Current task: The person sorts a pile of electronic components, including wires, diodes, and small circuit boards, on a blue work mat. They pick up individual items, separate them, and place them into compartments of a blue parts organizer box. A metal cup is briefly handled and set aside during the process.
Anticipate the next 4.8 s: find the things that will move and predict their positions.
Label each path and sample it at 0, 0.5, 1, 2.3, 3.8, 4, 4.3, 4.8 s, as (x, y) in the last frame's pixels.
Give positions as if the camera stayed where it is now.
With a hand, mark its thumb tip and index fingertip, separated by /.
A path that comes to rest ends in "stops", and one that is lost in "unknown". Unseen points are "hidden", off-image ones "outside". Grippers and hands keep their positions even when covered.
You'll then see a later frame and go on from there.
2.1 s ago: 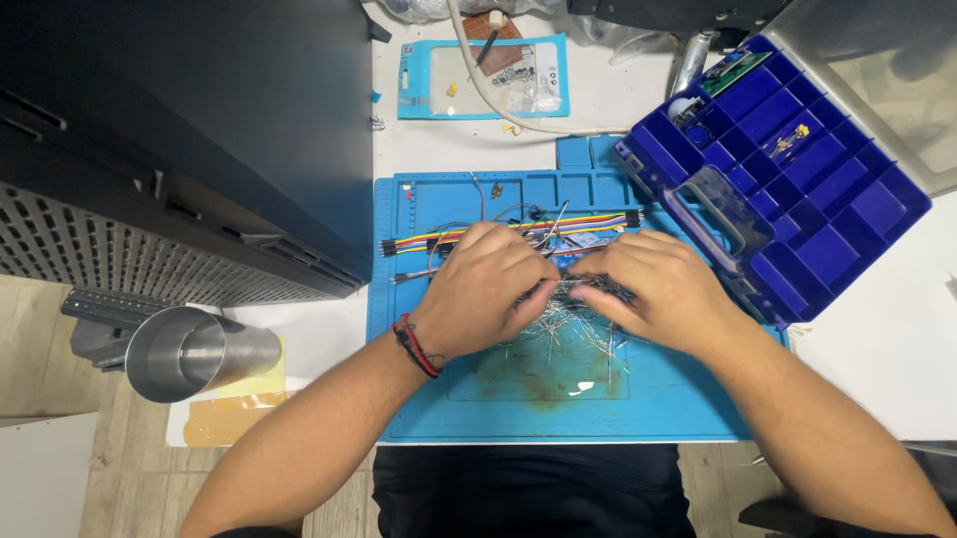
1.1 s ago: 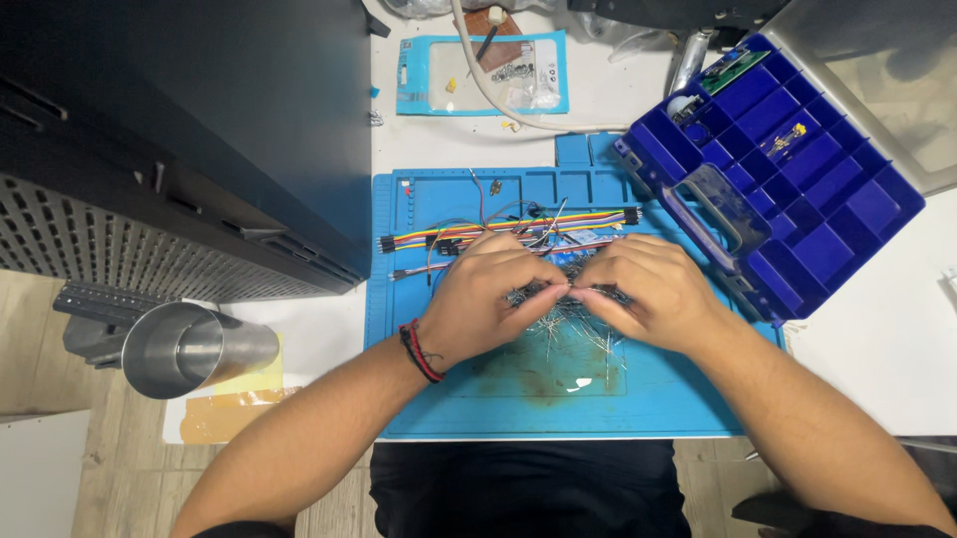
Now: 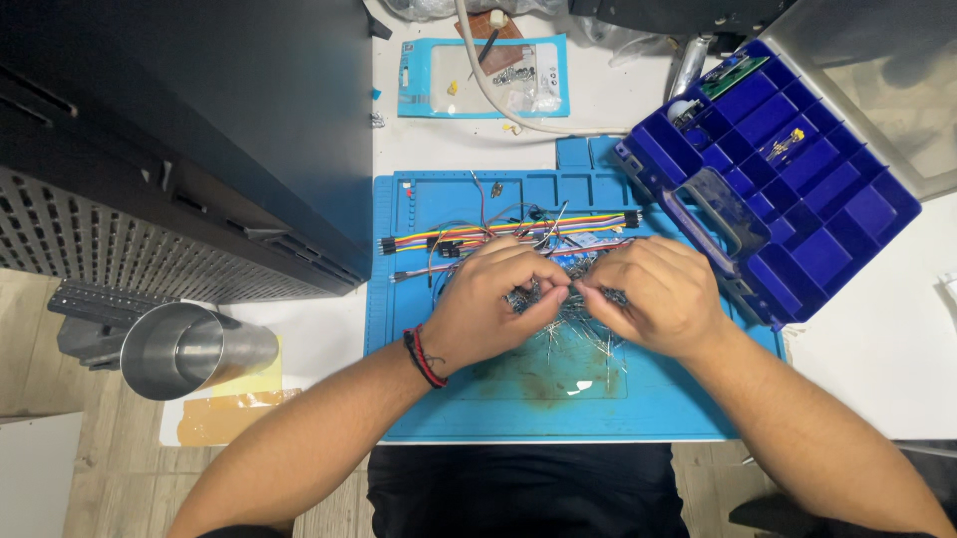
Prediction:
left hand: (563, 288)/(567, 286) (574, 298)/(573, 284) (565, 285)/(568, 282) (568, 298)/(576, 297) (532, 314)/(565, 286) (534, 302)/(550, 291) (535, 291)/(538, 290) (556, 289)/(547, 281)
right hand: (579, 281)/(590, 284) (586, 276)/(596, 279) (582, 287)/(592, 293) (585, 293)/(585, 292) (611, 282)/(604, 263) (616, 276)/(608, 260) (610, 282)/(600, 263) (604, 274)/(599, 272)

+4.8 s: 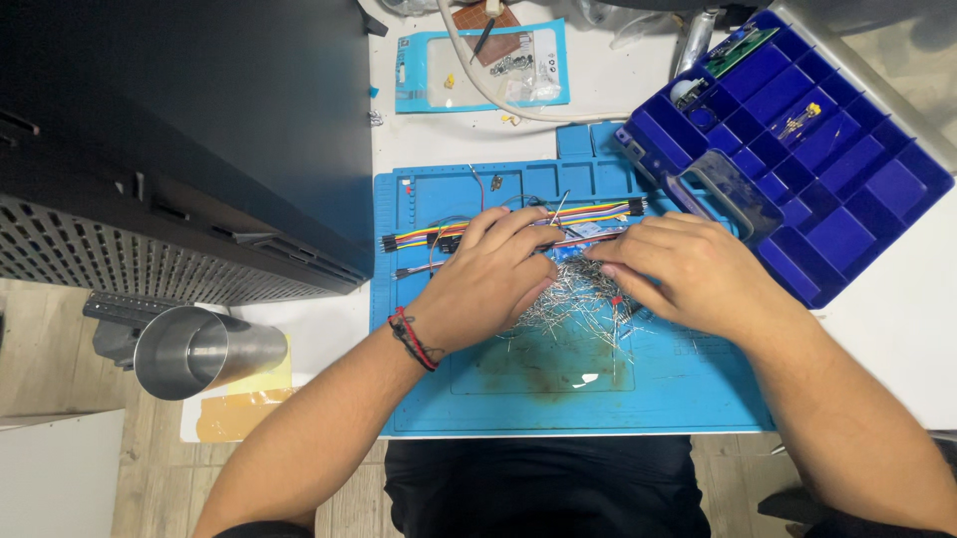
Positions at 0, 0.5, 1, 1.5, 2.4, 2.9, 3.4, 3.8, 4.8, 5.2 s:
small diode with thin wire leads: hidden (573, 277) (573, 276) (574, 278) (569, 274) (572, 278) (604, 267) (572, 285) (582, 286) (587, 272)
left hand: (555, 280)/(546, 273) (561, 280)/(565, 274) (562, 276)/(564, 270) (559, 277)/(565, 271) (559, 273)/(559, 266) (560, 277)/(562, 274) (557, 275)/(561, 269) (569, 286)/(566, 276) (572, 291)/(578, 285) (571, 284)/(572, 263)
right hand: (602, 264)/(597, 262) (581, 282)/(584, 278) (577, 276)/(580, 271) (582, 275)/(582, 278) (580, 273)/(574, 264) (584, 271)/(579, 274) (609, 260)/(611, 256) (566, 289)/(575, 274) (586, 285)/(591, 284) (592, 272)/(598, 273)

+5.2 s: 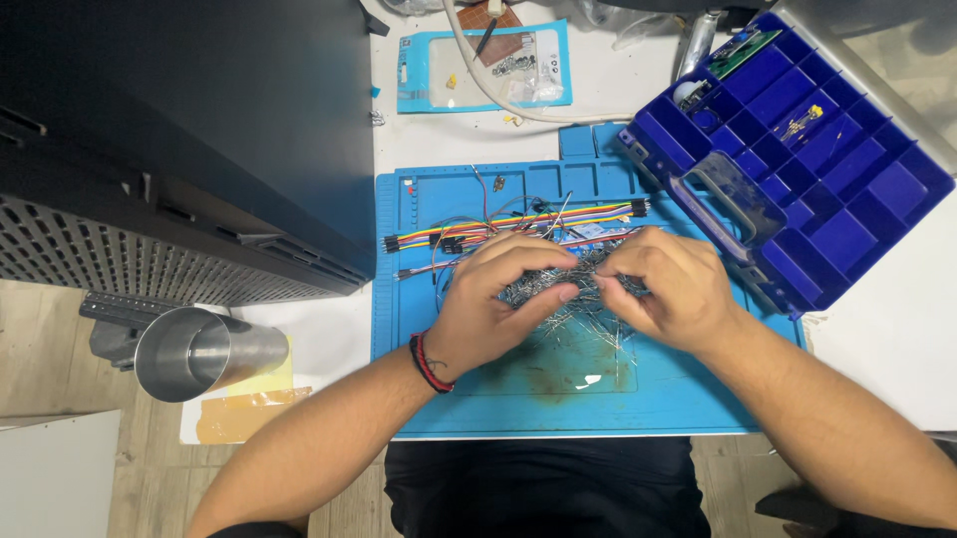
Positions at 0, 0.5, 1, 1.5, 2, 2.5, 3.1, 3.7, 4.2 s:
small diode with thin wire leads: (592, 273) (582, 285) (581, 287) (620, 267) (587, 276) (800, 170) (914, 119) hidden hidden
left hand: (576, 287)/(578, 265) (574, 284)/(581, 277) (575, 288)/(576, 287) (564, 271)/(565, 269) (566, 277)/(568, 272) (569, 276)/(562, 244) (565, 266)/(562, 248) (564, 311)/(561, 282) (569, 312)/(592, 266)
right hand: (597, 274)/(603, 275) (589, 281)/(587, 280) (593, 282)/(592, 284) (619, 269)/(627, 265) (592, 273)/(593, 274) (829, 162)/(814, 181) (925, 124)/(918, 130) (625, 292)/(637, 278) (640, 323)/(654, 294)

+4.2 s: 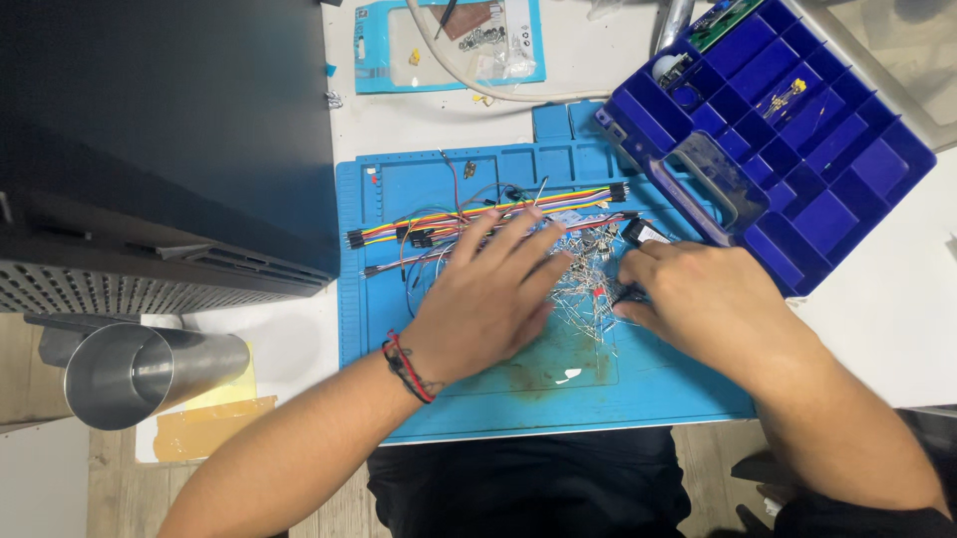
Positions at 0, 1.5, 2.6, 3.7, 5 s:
thin metal-legged component: hidden (559, 279) (563, 258) (562, 259) (788, 191)
left hand: (547, 306)/(570, 257) (557, 303)/(555, 269) (534, 268)/(536, 260) (527, 259)/(535, 245) (557, 287)/(555, 266)
right hand: (620, 312)/(634, 282) (563, 287)/(562, 268) (578, 262)/(581, 254) (574, 262)/(566, 223) (815, 206)/(804, 186)

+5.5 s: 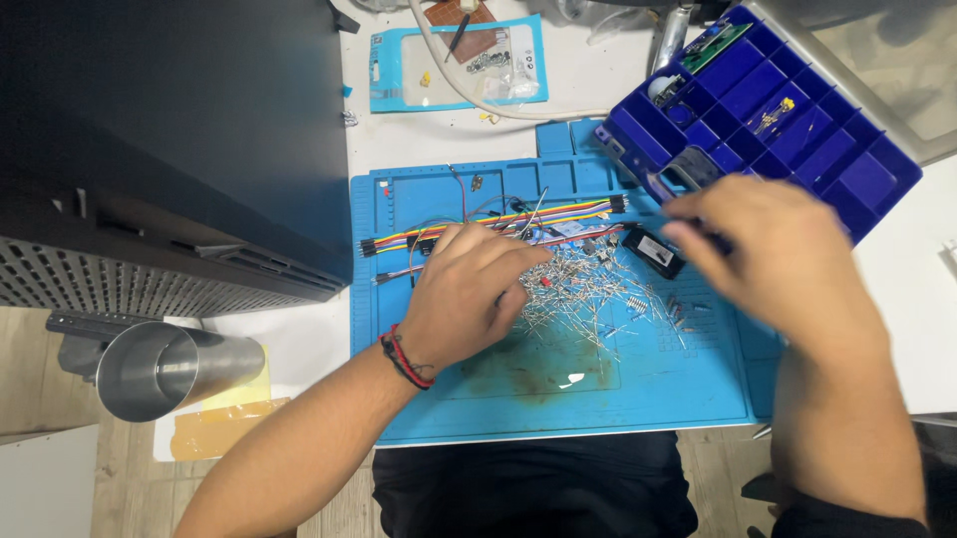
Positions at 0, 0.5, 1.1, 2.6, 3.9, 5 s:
small black electronic component: hidden hidden hidden (578, 269) (649, 193) (767, 139)
left hand: (508, 276)/(544, 261) (519, 281)/(543, 267) (510, 278)/(524, 261) (549, 318)/(542, 301) (549, 289)/(549, 266) (550, 289)/(553, 265)
right hand: (668, 233)/(673, 215) (598, 273)/(600, 252) (579, 302)/(587, 254) (584, 283)/(586, 266) (661, 198)/(654, 188) (772, 150)/(772, 127)

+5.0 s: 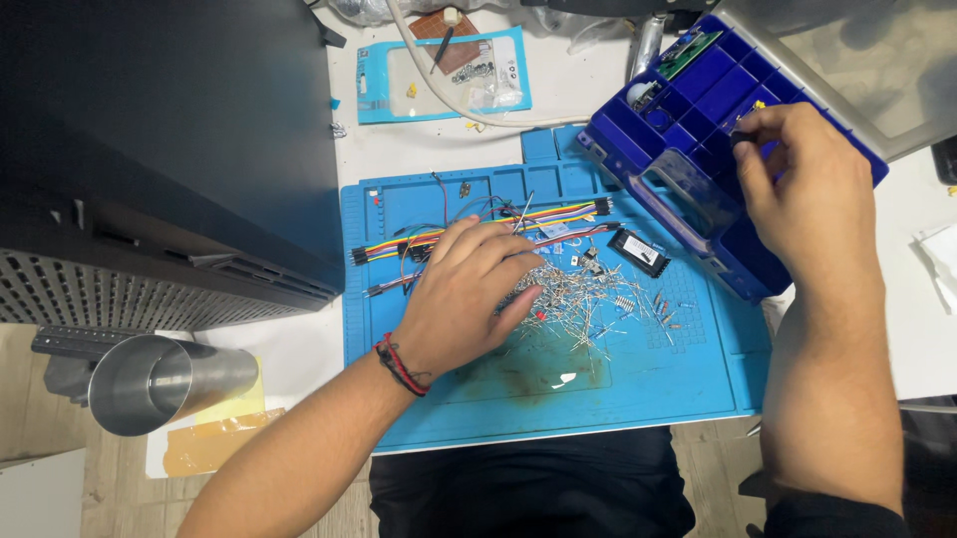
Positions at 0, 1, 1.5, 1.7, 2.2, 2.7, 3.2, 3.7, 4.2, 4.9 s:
small black electronic component: (740, 139) hidden hidden hidden hidden hidden (697, 160) stops
small wire-lead component: hidden hidden hidden hidden hidden hidden hidden hidden (533, 267) (545, 287)
left hand: (539, 290)/(541, 266) (535, 286)/(533, 262) (530, 279)/(528, 256) (530, 279)/(527, 256) (532, 280)/(529, 257) (520, 274)/(527, 254) (514, 284)/(513, 288) (522, 276)/(521, 272) (510, 266)/(508, 269) (538, 291)/(538, 288)
right hand: (747, 150)/(746, 128) (750, 133)/(751, 98) (751, 161)/(725, 122) (734, 155)/(721, 130) (739, 165)/(717, 130) (732, 156)/(721, 117) (596, 246)/(587, 236) (540, 289)/(543, 261) (543, 272)/(541, 269) (548, 288)/(545, 286)

